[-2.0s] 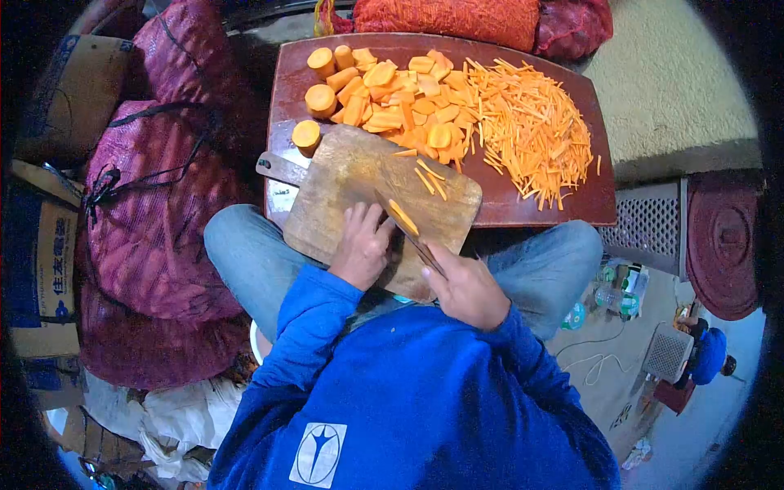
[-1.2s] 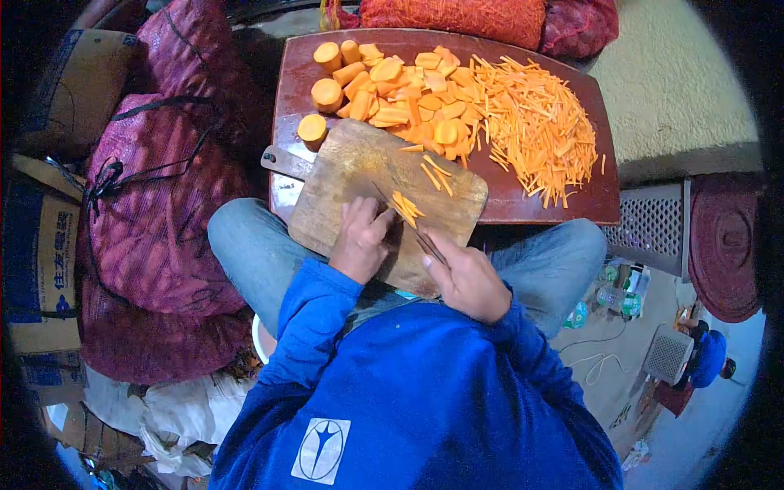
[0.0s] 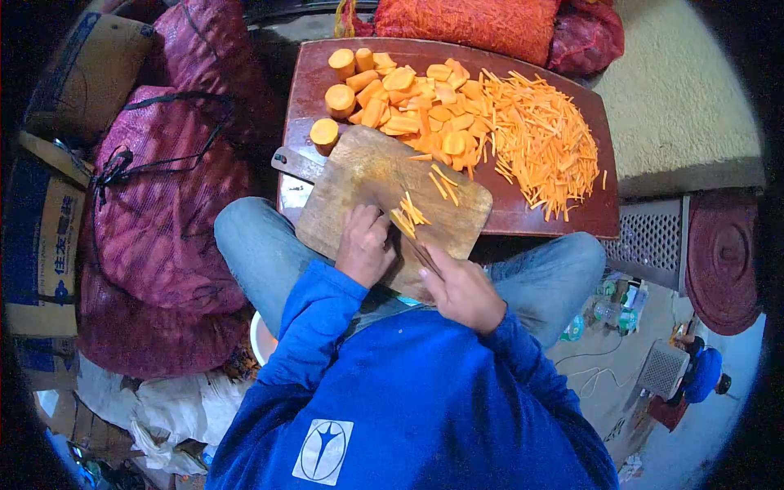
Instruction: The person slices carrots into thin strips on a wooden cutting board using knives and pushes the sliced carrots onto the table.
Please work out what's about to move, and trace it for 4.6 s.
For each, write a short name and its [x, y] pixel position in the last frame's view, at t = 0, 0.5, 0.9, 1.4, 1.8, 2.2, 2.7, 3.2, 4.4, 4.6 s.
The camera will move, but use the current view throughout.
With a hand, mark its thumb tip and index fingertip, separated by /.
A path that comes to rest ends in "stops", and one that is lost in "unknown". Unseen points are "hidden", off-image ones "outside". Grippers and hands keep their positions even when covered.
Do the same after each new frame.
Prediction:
cleaver knife with wooden handle: [409, 239] [406, 232] [448, 234] [448, 232] [457, 224] [474, 219] [436, 247] [431, 226] [422, 234] [422, 230]
bunch of thin carrot strips: [407, 216] [409, 215] [429, 205] stops
small carrot piece: hidden hidden hidden hidden hidden [424, 159] [385, 215] [403, 217] stops
left hand: [387, 243]/[387, 221] [388, 238]/[387, 225] [395, 234]/[396, 225] [400, 228]/[399, 224] [398, 206]/[396, 197] [416, 169]/[419, 160] [378, 224]/[375, 217] [397, 229]/[399, 219] stops
right hand: [422, 275]/[423, 242] [419, 269]/[420, 235] [456, 264]/[456, 239] [467, 266]/[464, 242] [474, 257]/[470, 236] [486, 258]/[483, 235] [459, 281]/[452, 259] [449, 263]/[444, 238] [437, 269]/[433, 247] [439, 265]/[436, 240]

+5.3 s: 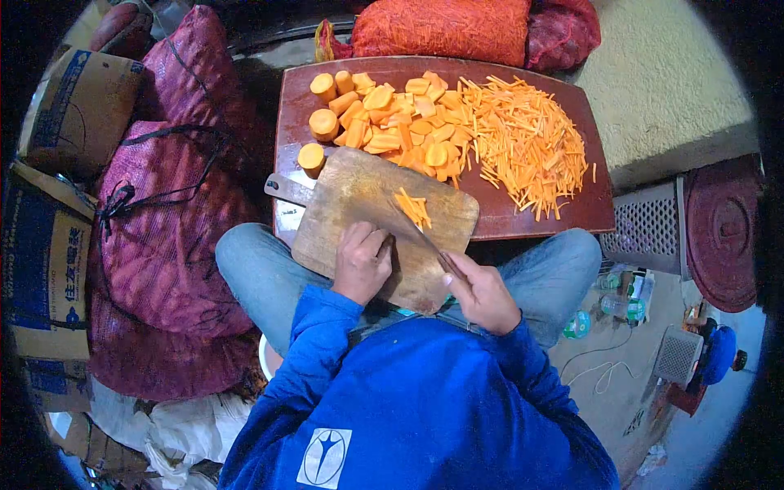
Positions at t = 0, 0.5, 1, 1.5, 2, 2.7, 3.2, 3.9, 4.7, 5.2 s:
cleaver knife with wooden handle: [428, 241] [434, 261] [448, 235] [451, 236] [447, 249] [552, 171] [542, 176] [522, 179] [430, 239] [418, 245]
bunch of thin carrot strips: [413, 208] [413, 208] [413, 208] [422, 212] [427, 223] [547, 147] hidden hidden hidden hidden
stack of carrot slices: hidden hidden hidden hidden hidden hidden hidden [435, 143] [399, 232] [394, 226]
left hand: [385, 246]/[384, 237] [423, 236]/[428, 179] [391, 224]/[388, 198] [395, 231]/[396, 198] [398, 225]/[405, 198] [509, 145]/[527, 131] [474, 148]/[485, 134] [439, 152]/[438, 147] [386, 251]/[392, 232] [385, 254]/[399, 229]
right hand: [446, 278]/[443, 253] [445, 296]/[437, 263] [470, 275]/[464, 246] [476, 236]/[458, 234] [468, 242]/[450, 253] [558, 183]/[550, 188] [555, 187]/[544, 192] [534, 189]/[524, 196] [451, 272]/[445, 257] [438, 286]/[437, 254]

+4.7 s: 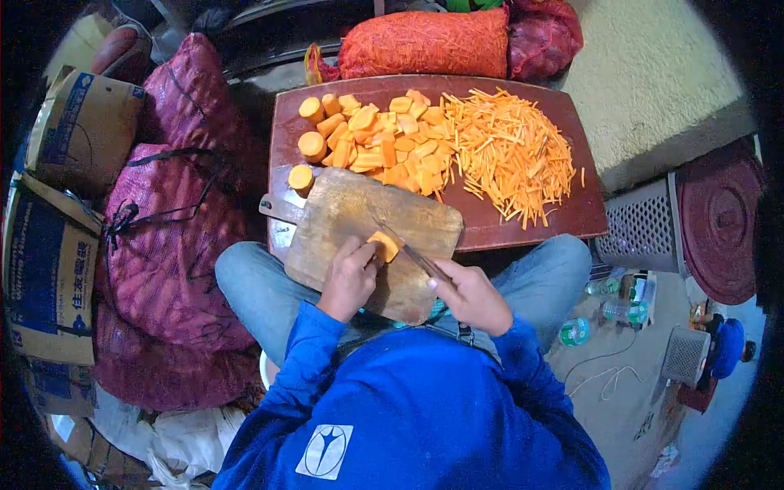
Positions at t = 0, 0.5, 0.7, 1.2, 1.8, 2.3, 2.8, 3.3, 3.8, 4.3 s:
cleaver knife with wooden handle: [410, 251] [399, 257] [401, 259] [395, 260] [380, 245] [376, 246] [380, 257] [383, 262] [379, 260] [417, 250]
right hand: [432, 282]/[426, 268] [419, 296]/[419, 265] [423, 302]/[421, 269] [411, 295]/[411, 267] [399, 277]/[393, 248] [399, 281]/[394, 253] [403, 294]/[397, 264] [399, 295]/[396, 264] [392, 291]/[393, 256] [437, 263]/[428, 247]

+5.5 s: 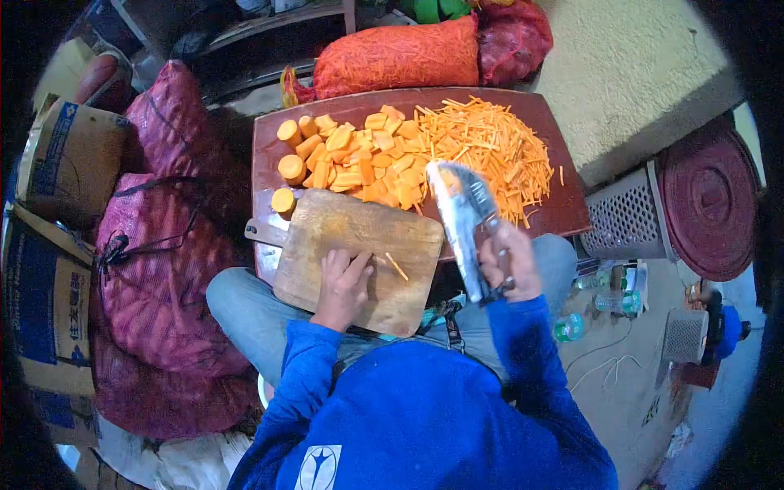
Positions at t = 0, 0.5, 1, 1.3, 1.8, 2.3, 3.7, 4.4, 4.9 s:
cleaver knife with wooden handle: [466, 220] [522, 178] [451, 253] [481, 218] [457, 244] [407, 296] [369, 269] [354, 257] [352, 261]
stack of carrot slices: hidden hidden hidden [345, 181] [351, 165] [341, 261] [354, 259] [347, 256] [347, 259]
left hand: [364, 270]/[369, 254] [366, 271]/[369, 257] [366, 271]/[367, 261] [371, 256]/[370, 245] [366, 181]/[370, 158] [334, 277]/[337, 264] [352, 284]/[354, 258] [348, 281]/[353, 261] [341, 280]/[346, 261]
right hand: [502, 227]/[483, 220] [530, 192]/[530, 172] [470, 266]/[463, 257] [496, 228]/[487, 223] [469, 261]/[461, 241] [437, 317]/[428, 296] [390, 303]/[386, 275] [375, 288]/[371, 264] [371, 288]/[368, 263]

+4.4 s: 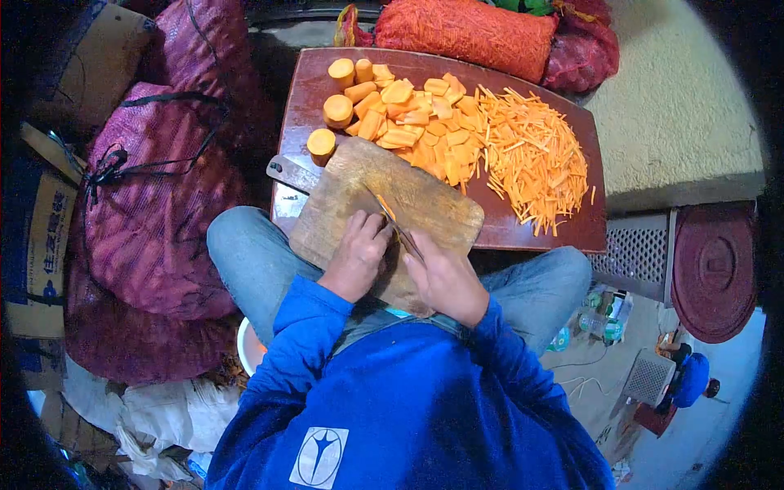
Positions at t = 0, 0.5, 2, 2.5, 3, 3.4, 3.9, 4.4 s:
cleaver knife with wooden handle: [396, 224] [395, 228] [390, 233] [382, 224] [384, 230] [384, 229] [390, 222] [424, 231]
left hand: [380, 248]/[390, 228] [371, 245]/[383, 225] [369, 243]/[376, 226] [371, 244]/[375, 228] [370, 245]/[373, 229] [367, 246]/[375, 225] [382, 241]/[379, 233] [371, 232]/[369, 223]
right hand: [412, 263]/[413, 236] [411, 263]/[412, 235] [404, 269]/[403, 243] [400, 260]/[399, 234] [404, 269]/[403, 243] [403, 268]/[401, 241] [406, 258]/[405, 232] [442, 261]/[439, 237]

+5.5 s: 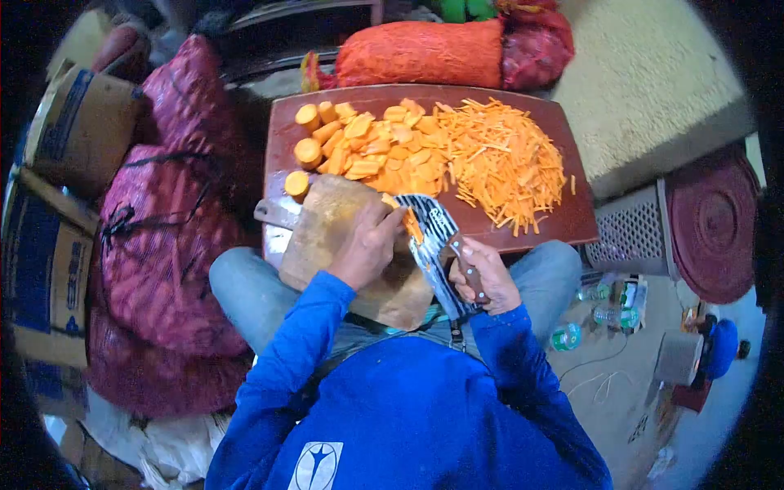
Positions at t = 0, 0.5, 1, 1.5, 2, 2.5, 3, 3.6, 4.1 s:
cleaver knife with wooden handle: [436, 249] [530, 178] [515, 209] [495, 212] [498, 194] [503, 187] [447, 239] [393, 256] [390, 269]
stack of carrot slices: [408, 222] [503, 162] hidden hidden hidden hidden hidden hidden hidden
stack of carrot slices: hidden hidden hidden hidden hidden [441, 162] [369, 221] [374, 247] [373, 248]
left hand: [396, 230]/[404, 209] [482, 174]/[498, 150] [435, 171]/[446, 149] [358, 131]/[353, 128] [457, 203]/[464, 193] [453, 191]/[455, 183] [363, 241]/[364, 228] [373, 269]/[371, 253] [368, 280]/[370, 256]
right hand: [464, 245]/[446, 244] [540, 182]/[531, 176] [531, 216]/[521, 211] [514, 218]/[503, 215] [513, 200]/[503, 196] [518, 195]/[507, 189] [466, 262]/[454, 246] [413, 293]/[409, 266] [413, 315]/[412, 283]

